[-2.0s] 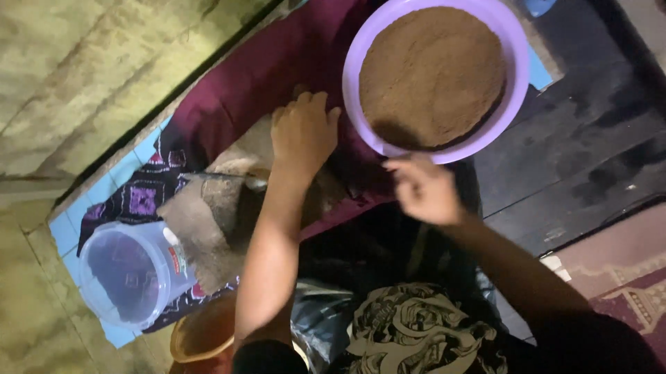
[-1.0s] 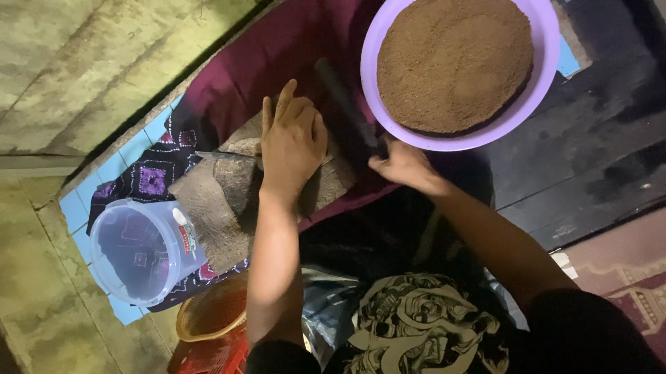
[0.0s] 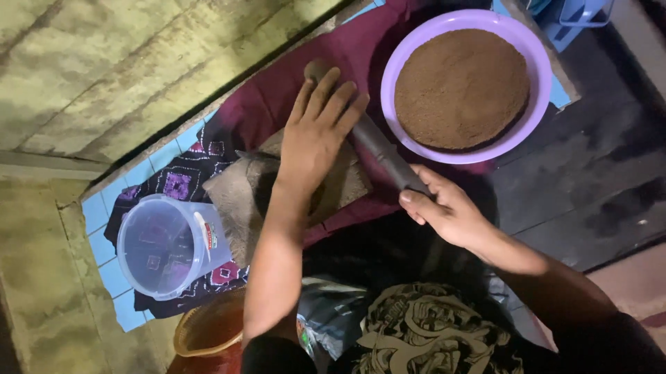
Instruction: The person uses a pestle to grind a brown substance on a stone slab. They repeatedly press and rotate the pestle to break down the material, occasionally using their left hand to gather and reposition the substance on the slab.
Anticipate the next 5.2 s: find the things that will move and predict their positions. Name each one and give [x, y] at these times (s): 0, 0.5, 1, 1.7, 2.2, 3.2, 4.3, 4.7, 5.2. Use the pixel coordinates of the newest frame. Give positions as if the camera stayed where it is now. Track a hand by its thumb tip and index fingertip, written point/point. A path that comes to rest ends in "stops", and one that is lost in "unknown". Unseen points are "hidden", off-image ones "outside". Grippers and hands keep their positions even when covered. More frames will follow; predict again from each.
long dark pestle: [375, 140] [361, 180] [313, 174] [256, 189] [223, 226] [244, 236] [250, 251] [247, 241] [225, 248]
metal spoon: [260, 157] [274, 163] [288, 169] [286, 165] [276, 177] [268, 160] [278, 162] [274, 157] [282, 164]
left hand: [346, 110]/[364, 97] [326, 143]/[335, 132] [263, 166]/[254, 149] [231, 160]/[226, 159] [230, 162]/[228, 156] [225, 166]/[231, 166] [229, 162]/[234, 161] [229, 162]/[234, 159] [231, 162]/[234, 154]
right hand: [403, 197]/[391, 177] [407, 205]/[408, 165] [386, 116]/[393, 123] [277, 157]/[284, 153] [277, 195]/[293, 194] [279, 213]/[294, 213] [305, 224]/[316, 232] [284, 208]/[296, 215] [268, 212]/[282, 216]

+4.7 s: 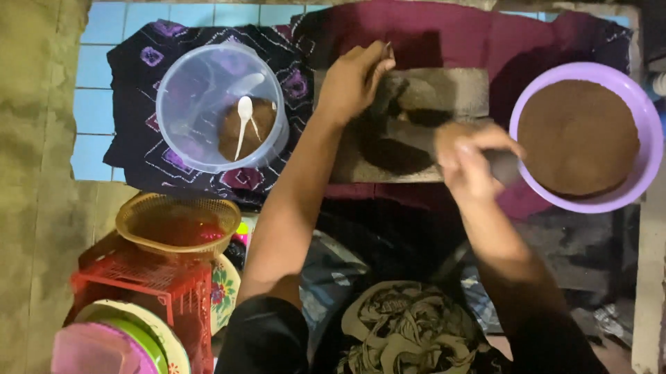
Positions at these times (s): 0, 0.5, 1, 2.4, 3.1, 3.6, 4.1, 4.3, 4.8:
long dark pestle: [463, 156] [455, 150] [458, 157] [462, 138] [461, 147] [442, 144] [463, 140] [460, 146] [468, 148]
metal spoon: [381, 91] [381, 103] [380, 106] [384, 97] [379, 101] [381, 97] stops
right hand: [464, 145]/[476, 160] [464, 139]/[471, 151] [464, 146]/[473, 153] [457, 119]/[471, 129] [472, 132]/[485, 143] [430, 133]/[450, 144] [464, 122]/[482, 134] [462, 134]/[483, 143] [477, 135]/[491, 147]

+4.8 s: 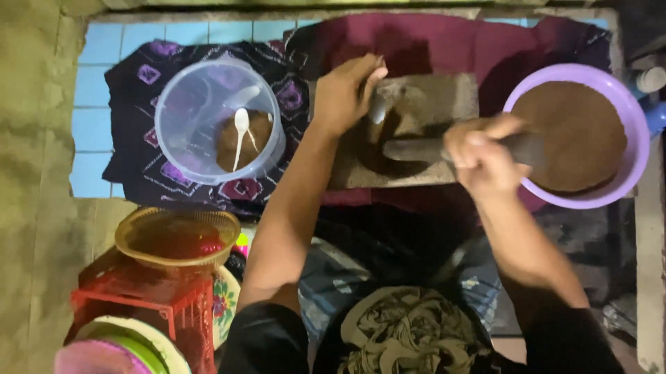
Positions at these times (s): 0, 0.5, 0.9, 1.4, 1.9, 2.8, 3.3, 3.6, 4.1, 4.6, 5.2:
long dark pestle: [460, 150] [454, 170] [441, 150] [458, 147] [441, 144] [429, 160] [457, 145] [458, 145] [462, 147] [467, 146] [466, 129]
metal spoon: [378, 102] [380, 104] [380, 104] [379, 105] [381, 103] [390, 110] [385, 113] [387, 110] [389, 106] stops
left hand: [383, 70]/[382, 66] [385, 71]/[383, 70] [384, 71]/[382, 70] [382, 70]/[382, 69] [383, 72]/[383, 73] [396, 86]/[396, 82] [389, 97]/[383, 94] [390, 94]/[388, 88] [391, 94]/[383, 94] [391, 82]/[385, 84] [390, 86]/[388, 83]
right hand: [469, 137]/[482, 148] [448, 161]/[459, 169] [444, 139]/[458, 161] [460, 129]/[474, 141] [440, 133]/[457, 149] [405, 149]/[421, 172] [465, 122]/[472, 138] [463, 128]/[471, 143] [466, 131]/[473, 150] [482, 135]/[490, 149] [473, 113]/[486, 122]

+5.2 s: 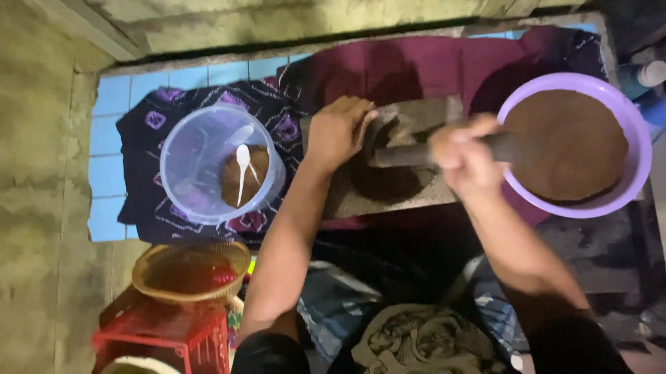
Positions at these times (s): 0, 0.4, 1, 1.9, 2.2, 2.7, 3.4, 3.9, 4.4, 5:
long dark pestle: [447, 152] [446, 163] [414, 185] [413, 156] [415, 152] [441, 184] [455, 161] [452, 153] [455, 151] [457, 155]
left hand: [373, 115]/[372, 112] [375, 115]/[372, 112] [375, 113]/[373, 110] [373, 114]/[368, 114] [374, 115]/[370, 116] [374, 113]/[370, 112] [368, 131]/[370, 128] [376, 134]/[372, 133] [371, 140]/[364, 143] [367, 147]/[358, 155]
right hand: [453, 137]/[466, 144] [438, 153]/[452, 160] [404, 178]/[416, 199] [386, 142]/[405, 164] [390, 139]/[405, 158] [437, 176]/[447, 197] [440, 139]/[455, 163] [456, 126]/[463, 149] [456, 123]/[471, 142] [450, 131]/[462, 149]

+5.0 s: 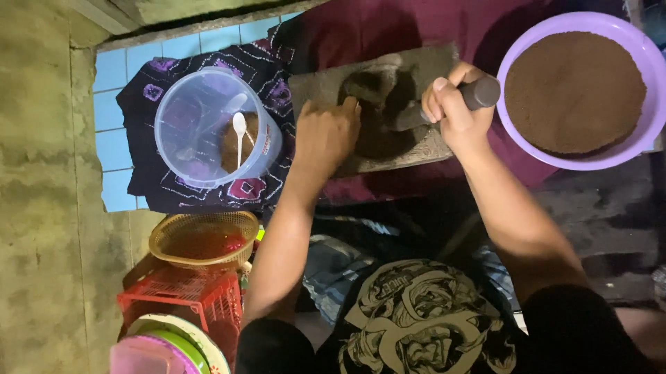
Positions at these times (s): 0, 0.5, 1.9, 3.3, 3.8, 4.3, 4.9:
left hand: [356, 106]/[348, 114] [377, 105]/[386, 86] [357, 113]/[352, 124] [357, 113]/[351, 123] [393, 102]/[402, 94] [362, 86]/[365, 91] [374, 123]/[376, 125]
right hand: [437, 79]/[450, 99] [432, 85]/[448, 104] [436, 92]/[453, 112] [427, 94]/[442, 120] stops

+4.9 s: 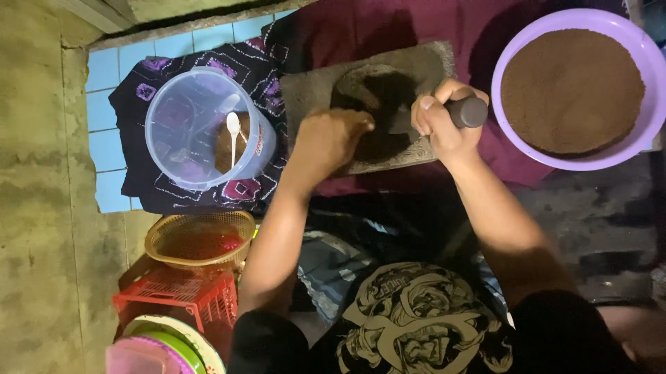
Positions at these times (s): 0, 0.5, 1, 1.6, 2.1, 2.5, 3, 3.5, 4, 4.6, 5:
long dark pestle: [437, 117] [441, 115] [439, 113] [437, 113] [440, 112] [449, 84] [407, 65] [409, 70] [446, 128] [423, 100] [407, 111]
left hand: [365, 125]/[368, 127] [359, 143]/[365, 149] [360, 146]/[364, 149] [353, 102]/[357, 97] [343, 118]/[342, 130] [342, 111]/[333, 129] [372, 147]/[389, 138] [344, 141]/[361, 137] [337, 84]/[335, 92] [337, 86]/[343, 79] [336, 87]/[343, 87]
right hand: [422, 95]/[435, 122] [424, 95]/[438, 119] [423, 92]/[437, 116] [433, 89]/[447, 106] [429, 89]/[444, 109] [440, 57]/[455, 73] [392, 26]/[407, 34] [395, 30]/[415, 46] [464, 106]/[473, 118] [404, 82]/[420, 103] [397, 90]/[412, 114]

